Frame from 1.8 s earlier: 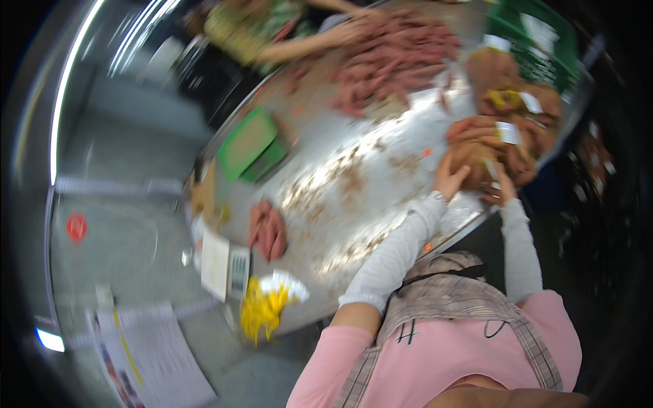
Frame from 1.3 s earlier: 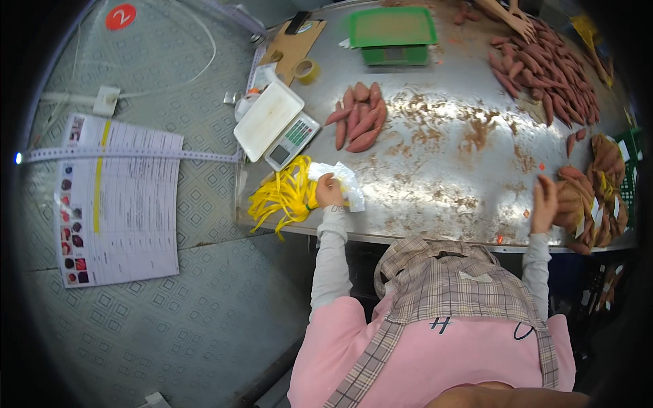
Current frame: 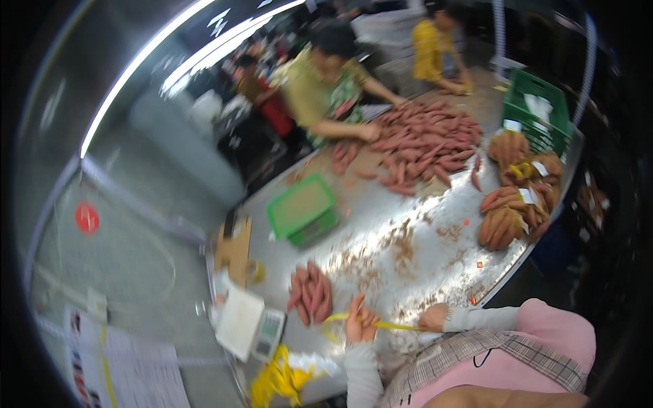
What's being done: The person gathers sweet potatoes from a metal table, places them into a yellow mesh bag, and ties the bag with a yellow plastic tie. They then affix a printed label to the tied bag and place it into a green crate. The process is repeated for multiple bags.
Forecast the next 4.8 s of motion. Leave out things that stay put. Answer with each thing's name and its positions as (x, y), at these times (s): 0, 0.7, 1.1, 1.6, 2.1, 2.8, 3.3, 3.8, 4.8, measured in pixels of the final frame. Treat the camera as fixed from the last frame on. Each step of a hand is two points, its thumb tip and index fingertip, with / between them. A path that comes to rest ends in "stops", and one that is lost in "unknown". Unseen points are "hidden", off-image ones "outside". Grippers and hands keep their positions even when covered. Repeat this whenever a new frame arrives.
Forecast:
yellow mesh bag with white tag: (388, 325) (399, 306) (396, 309) (399, 320) (386, 320) (396, 321) (382, 318) (370, 325) (369, 337)
left hand: (355, 304)/(364, 297) (398, 315)/(392, 309) (372, 320)/(375, 318) (391, 320)/(397, 320) (370, 327)/(377, 323) (383, 323)/(385, 322) (364, 328)/(372, 327) (361, 334)/(356, 327) (354, 332)/(344, 329)
right hand: (421, 329)/(424, 327) (399, 308)/(399, 308) (411, 296)/(412, 293) (396, 315)/(398, 312) (404, 304)/(405, 307) (393, 321)/(393, 321) (393, 317)/(400, 315) (376, 337)/(377, 335) (369, 325)/(371, 325)

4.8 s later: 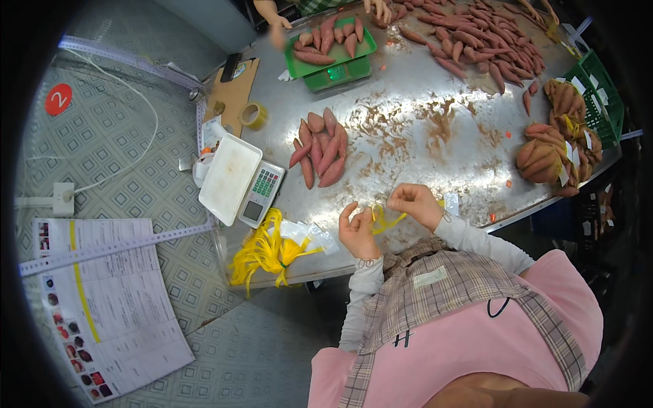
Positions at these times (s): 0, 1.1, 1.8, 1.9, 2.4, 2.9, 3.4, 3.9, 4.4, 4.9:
yellow mesh bag with white tag: (386, 220) (377, 201) (374, 210) (375, 212) (366, 204) (353, 209) (342, 204) (339, 197) (335, 166) (327, 160)
left hand: (369, 210)/(356, 204) (361, 208)/(361, 214) (324, 229)/(325, 243) (334, 227)/(335, 240) (318, 229)/(324, 236) (319, 219)/(330, 221) (305, 220)/(312, 225) (279, 207)/(297, 198) (296, 136)/(305, 154) (303, 127)/(316, 133)
right hand: (389, 205)/(390, 207) (392, 181)/(391, 176) (396, 183)/(397, 191) (398, 167)/(400, 182) (376, 172)/(376, 179) (360, 186)/(363, 193) (361, 167)/(354, 174) (369, 169)/(360, 174) (331, 125)/(339, 139) (325, 138)/(334, 146)

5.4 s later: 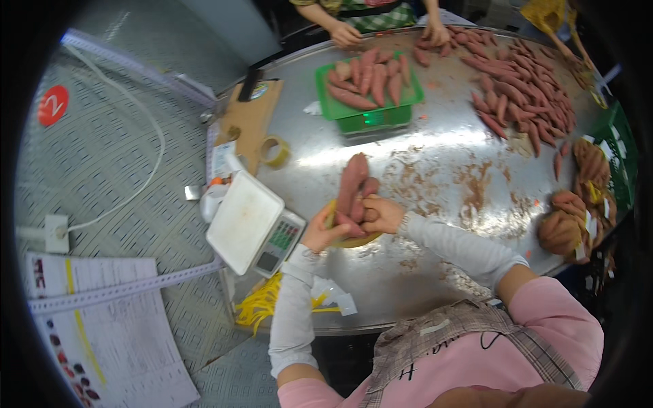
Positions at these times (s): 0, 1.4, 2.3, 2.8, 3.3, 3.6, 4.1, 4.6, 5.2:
yellow mesh bag with white tag: (353, 233) (354, 287) (346, 300) (347, 308) (360, 303) (343, 316) (345, 311) stops
bunch of sweet potatoes: (354, 204) (353, 285) stops
pair of sweet potatoes: hidden (311, 221) (333, 214) (398, 315) (371, 295) hidden hidden hidden hidden
left hand: (350, 227)/(344, 200) (355, 296)/(366, 294) (360, 310)/(370, 311) (363, 310)/(367, 303) (318, 325)/(321, 312) (374, 313)/(374, 303) (339, 320)/(344, 311) (334, 317)/(336, 309) (321, 320)/(322, 312)
right hand: (366, 230)/(361, 213) (345, 219)/(345, 202) (334, 210)/(341, 212) (403, 311)/(386, 301) (402, 290)/(390, 276) (355, 301)/(349, 287) (376, 297)/(357, 271) (344, 311)/(335, 302) (364, 177)/(349, 165)

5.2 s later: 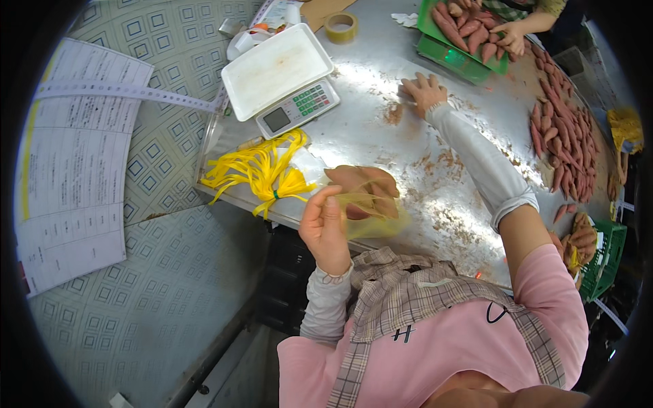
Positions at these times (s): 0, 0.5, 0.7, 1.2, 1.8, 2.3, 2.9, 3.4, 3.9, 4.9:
yellow mesh bag with white tag: (365, 197) (373, 203) (368, 205) (385, 234) (428, 270) (458, 255) (461, 256) (564, 273) (516, 256) (478, 260)
bunch of sweet potatoes: (363, 190) (363, 190) (363, 190) (377, 208) (418, 233) (437, 246) (440, 240) (542, 237) (487, 231) (457, 247)
single plump sweet potato: (410, 93) (380, 215) hidden hidden hidden hidden hidden hidden hidden hidden
left hand: (332, 198)/(336, 190) (349, 201)/(355, 191) (333, 210)/(338, 200) (379, 214)/(386, 197) (457, 266)/(442, 258) (445, 242)/(451, 225) (466, 238)/(464, 234) (565, 309)/(561, 298) (506, 235)/(502, 239) (477, 235)/(476, 238)
right hand: (415, 98)/(408, 79) (379, 220)/(363, 201) (358, 223)/(348, 193) (394, 260)/(390, 250) (416, 259)/(411, 249) (478, 242)/(462, 250) (494, 251)/(486, 257) (535, 279)/(528, 281) (529, 272)/(527, 266) (492, 250)/(501, 241)

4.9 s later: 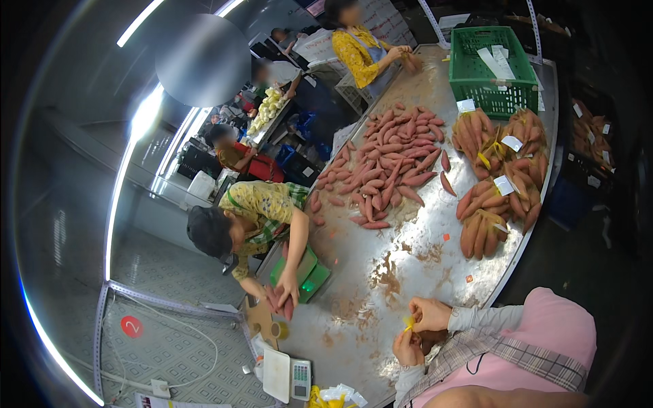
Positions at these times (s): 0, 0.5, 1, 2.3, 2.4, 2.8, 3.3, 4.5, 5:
yellow mesh bag with white tag: (426, 335) (429, 315) (424, 320) (424, 323) (424, 322) (421, 322) (421, 321) (419, 323) (417, 325)
bunch of sweet potatoes: (431, 336) (427, 308) (422, 315) (422, 315) (422, 315) (419, 316) (419, 315) (418, 316) (414, 320)
left hand: (407, 330)/(410, 330) (420, 336)/(420, 334) (409, 341)/(414, 339) (413, 340)/(411, 337) (416, 341)/(414, 337) (409, 347)/(414, 342) (415, 342)/(416, 339) (415, 340)/(416, 335) (421, 340)/(418, 335)
right hand: (413, 327)/(414, 312) (423, 329)/(422, 319) (419, 332)/(418, 328) (419, 336)/(418, 334) (418, 337)/(418, 335) (417, 337)/(415, 334) (417, 336)/(416, 335) (416, 335)/(413, 329) (413, 319)/(410, 323)

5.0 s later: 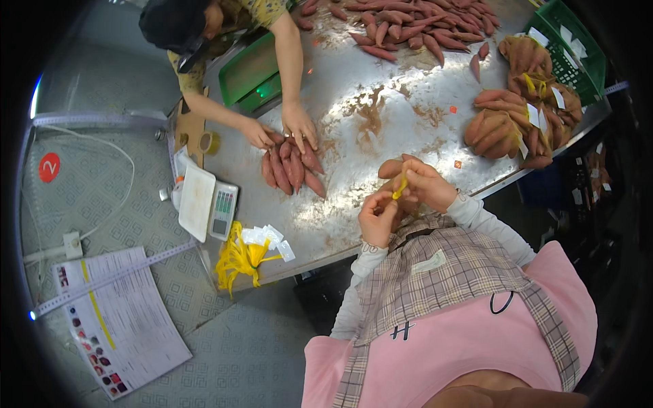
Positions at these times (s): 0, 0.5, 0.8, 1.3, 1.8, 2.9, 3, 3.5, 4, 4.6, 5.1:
yellow mesh bag with white tag: (400, 184) (419, 192) (470, 123) (530, 107) (538, 109) (514, 113) (510, 116) (511, 120) (550, 139) stops
bunch of sweet potatoes: (398, 175) (420, 195) (479, 119) (529, 107) (536, 109) stops
strip of white printed labels: hidden hidden (586, 97) (586, 97) (586, 97) (572, 91) (574, 94) (617, 121) (573, 125) (568, 119) (578, 121)
left hand: (392, 203)/(389, 196) (403, 187)/(409, 184) (472, 137)/(470, 127) (545, 158)/(547, 152) (552, 161)/(561, 157) (510, 89)/(498, 78) (507, 89)/(496, 85) (499, 81)/(494, 82) (542, 104)/(542, 101) (539, 100)/(535, 91) (534, 100)/(528, 91)
right hand: (405, 173)/(398, 177) (435, 163)/(431, 160) (487, 146)/(466, 140) (548, 124)/(547, 121) (577, 152)/(574, 149) (581, 84)/(583, 87) (584, 80)/(584, 82) (608, 127)/(604, 120) (560, 107)/(557, 110) (551, 105)/(549, 109) (565, 121)/(561, 120)

